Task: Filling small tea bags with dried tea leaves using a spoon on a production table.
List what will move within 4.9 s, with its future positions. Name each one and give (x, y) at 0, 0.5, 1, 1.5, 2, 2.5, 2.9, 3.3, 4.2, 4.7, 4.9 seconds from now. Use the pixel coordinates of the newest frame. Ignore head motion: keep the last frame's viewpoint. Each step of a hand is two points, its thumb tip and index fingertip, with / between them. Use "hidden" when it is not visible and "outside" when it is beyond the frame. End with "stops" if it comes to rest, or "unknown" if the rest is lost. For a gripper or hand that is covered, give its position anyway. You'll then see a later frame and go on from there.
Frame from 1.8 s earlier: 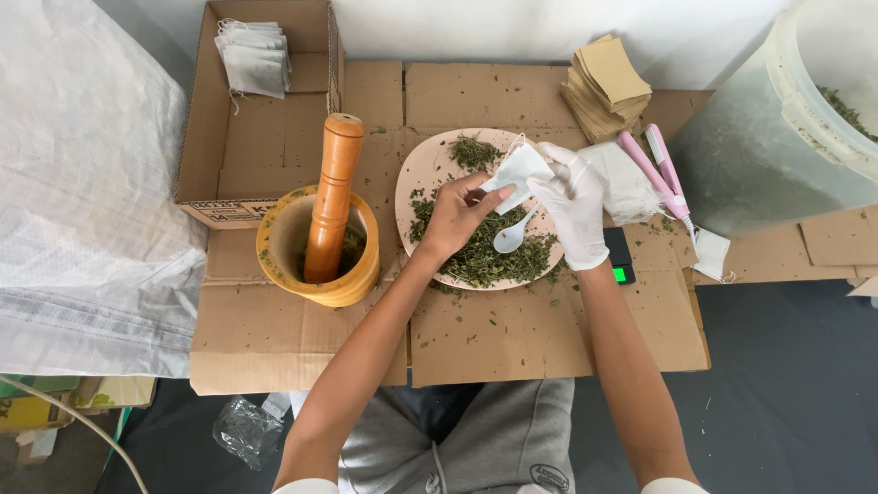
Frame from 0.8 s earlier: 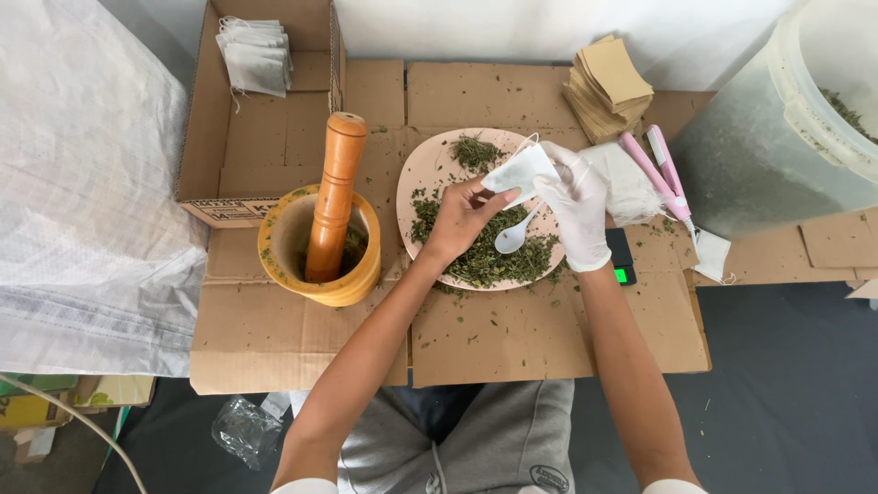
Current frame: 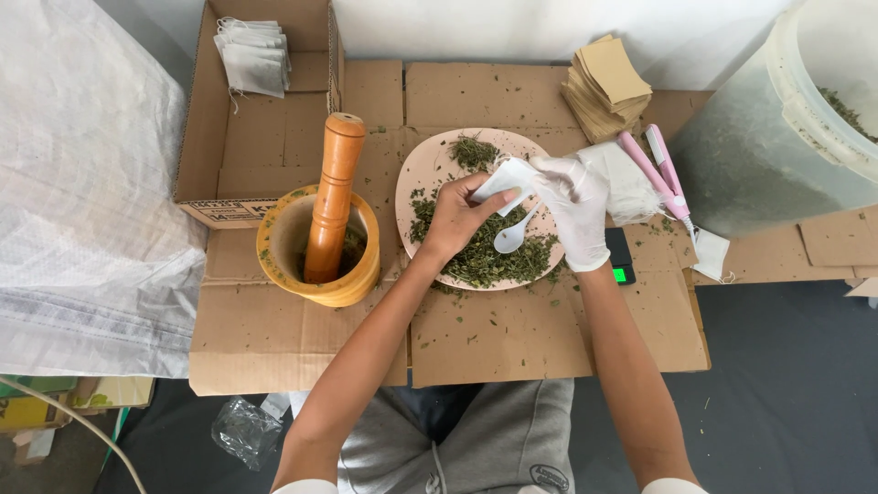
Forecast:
filled white tea bag: (510, 184) (509, 194) (507, 204) (513, 200) (510, 191) (513, 180) (509, 183) (506, 191) (518, 190) (505, 190) (505, 190)
left hand: (507, 197)/(505, 197) (505, 184)/(507, 194) (512, 188)/(511, 195) (520, 194)/(521, 194) (514, 211)/(516, 201) (519, 211)/(521, 198) (507, 190)/(513, 176) (511, 194)/(509, 192) (503, 192)/(511, 195) (519, 195)/(522, 184) (519, 195)/(522, 184)
right hand: (525, 170)/(533, 160) (524, 184)/(538, 168) (520, 186)/(529, 173) (523, 174)/(538, 167) (517, 186)/(526, 175) (530, 172)/(541, 170) (527, 188)/(537, 179) (516, 187)/(528, 183) (544, 171)/(546, 172) (531, 178)/(535, 175) (523, 181)/(527, 179)

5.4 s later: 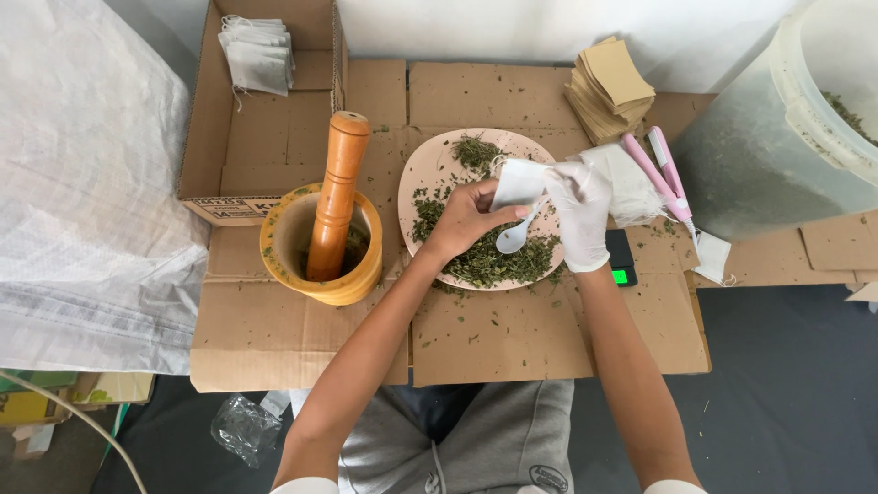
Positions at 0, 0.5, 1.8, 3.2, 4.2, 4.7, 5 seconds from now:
filled white tea bag: (520, 184) (513, 170) (514, 163) (612, 233) (605, 239) stops
left hand: (522, 212)/(524, 188) (513, 191)/(513, 181) (510, 183)/(507, 189) (477, 162)/(496, 167) stops
right hand: (544, 175)/(547, 173) (525, 185)/(529, 182) (520, 184)/(523, 179) (627, 241)/(632, 231) (667, 239)/(665, 237) stops

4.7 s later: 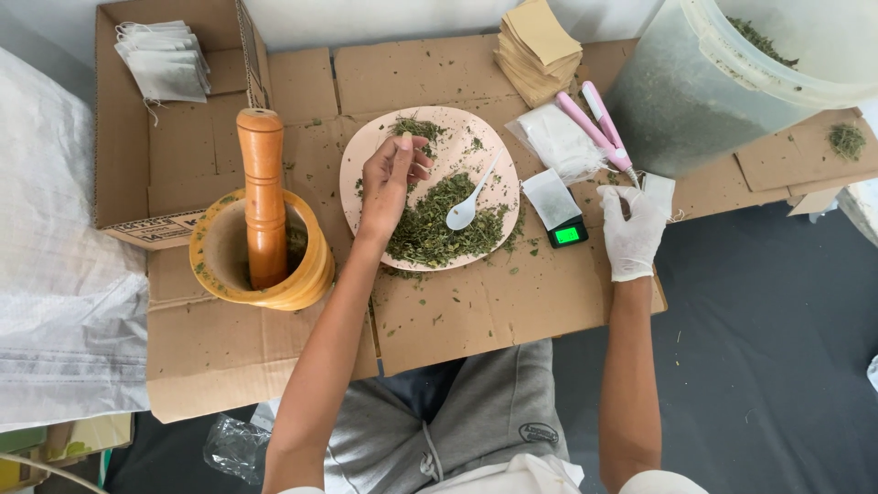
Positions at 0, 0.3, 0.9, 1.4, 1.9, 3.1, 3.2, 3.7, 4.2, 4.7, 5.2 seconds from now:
filled white tea bag: (551, 198) (551, 198) (551, 198) (550, 198) (585, 174) (126, 47) (148, 65) (160, 69) (163, 68) (158, 66) (195, 66)
left hand: (403, 139)/(427, 143) (405, 138)/(427, 143) (406, 139)/(428, 143) (410, 139)/(430, 145) (422, 152)/(432, 151) (339, 133)/(341, 150) (323, 135)/(325, 151) (303, 163)/(302, 171) (233, 270)/(231, 272) (313, 152)/(307, 148) (321, 134)/(319, 136)
right hand: (608, 190)/(603, 187) (607, 190)/(601, 188) (606, 191)/(600, 189) (563, 200)/(573, 186) (608, 178)/(610, 174) (146, 42)/(151, 42) (164, 70)/(184, 69) (182, 80)/(170, 54) (187, 97)/(184, 42) (132, 36)/(176, 29) (249, 96)/(270, 85)

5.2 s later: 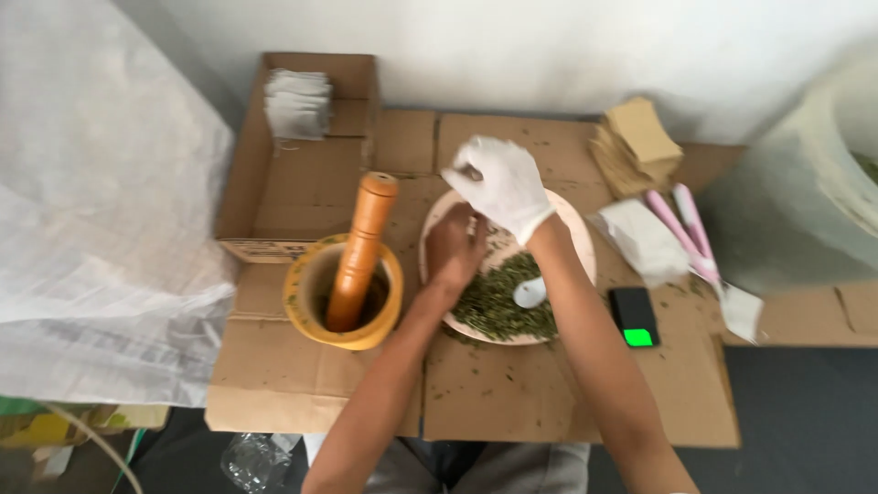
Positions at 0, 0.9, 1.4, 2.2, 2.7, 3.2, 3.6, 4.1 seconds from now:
white drawstring tea bag: hidden hidden hidden hidden (787, 305) (874, 323) (614, 275) (580, 276)
left hand: (482, 216)/(479, 216) (525, 224)/(530, 240) (568, 237)/(573, 253) (577, 241)/(579, 256) (575, 238)/(575, 256) (578, 240)/(576, 258) (592, 239)/(602, 236) (592, 257)/(584, 255)
right hand: (442, 177)/(461, 172) (716, 275)/(718, 270) (744, 294)/(756, 295) (787, 309)/(786, 302) (817, 307)/(818, 300) outside (634, 271)/(642, 263) (596, 263)/(603, 254)

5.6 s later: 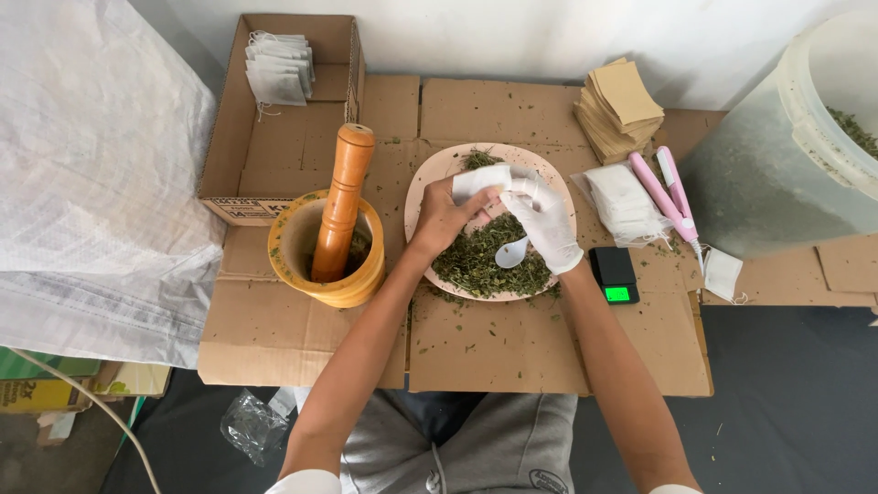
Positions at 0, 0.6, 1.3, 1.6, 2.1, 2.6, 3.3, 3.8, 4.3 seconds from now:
white drawstring tea bag: (481, 182) (494, 190) (486, 200) (494, 176) (498, 188) (496, 197) (495, 198) (488, 191) (481, 184)
white plastic spoon: (516, 251) (516, 251) (516, 251) (516, 251) (516, 251) (516, 251) (516, 251) (516, 251) (512, 230)
left hand: (492, 192)/(490, 182) (493, 187)/(496, 179) (493, 192)/(499, 193) (493, 187)/(490, 172) (498, 210)/(484, 150) (505, 212)/(504, 177) (500, 210)/(502, 177) (498, 205)/(493, 167) (493, 198)/(482, 160)
right hand: (504, 195)/(499, 187) (515, 181)/(514, 181) (485, 207)/(488, 186) (504, 185)/(497, 172) (512, 184)/(505, 181) (521, 184)/(497, 171) (544, 174)/(511, 163) (551, 227)/(537, 220) (548, 228)/(545, 230)

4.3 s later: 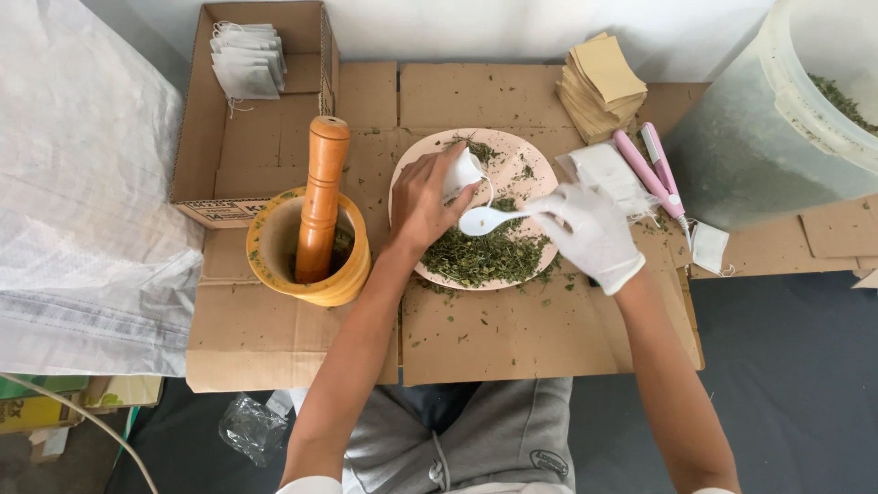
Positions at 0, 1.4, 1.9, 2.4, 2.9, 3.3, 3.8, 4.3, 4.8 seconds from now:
white drawstring tea bag: (462, 173) (461, 174) (466, 175) (468, 184) (484, 196) (485, 207) (479, 205) (462, 191) (456, 188)
white plastic spoon: (497, 218) (533, 187) (517, 193) (531, 190) (547, 180) (525, 198) (529, 193) (506, 219) (514, 208)
left hand: (475, 186)/(462, 148) (477, 186)/(465, 146) (472, 195)/(469, 151) (480, 205)/(474, 160) (494, 216)/(493, 171) (495, 220)/(498, 184) (489, 213)/(493, 177) (473, 204)/(470, 160) (467, 200)/(458, 156)
right hand: (532, 214)/(529, 217) (539, 154)/(548, 157) (539, 162)/(544, 161) (561, 154)/(563, 156) (595, 154)/(587, 162) (550, 179)/(549, 185) (554, 186)/(560, 190) (532, 173)/(536, 179) (544, 170)/(546, 172)

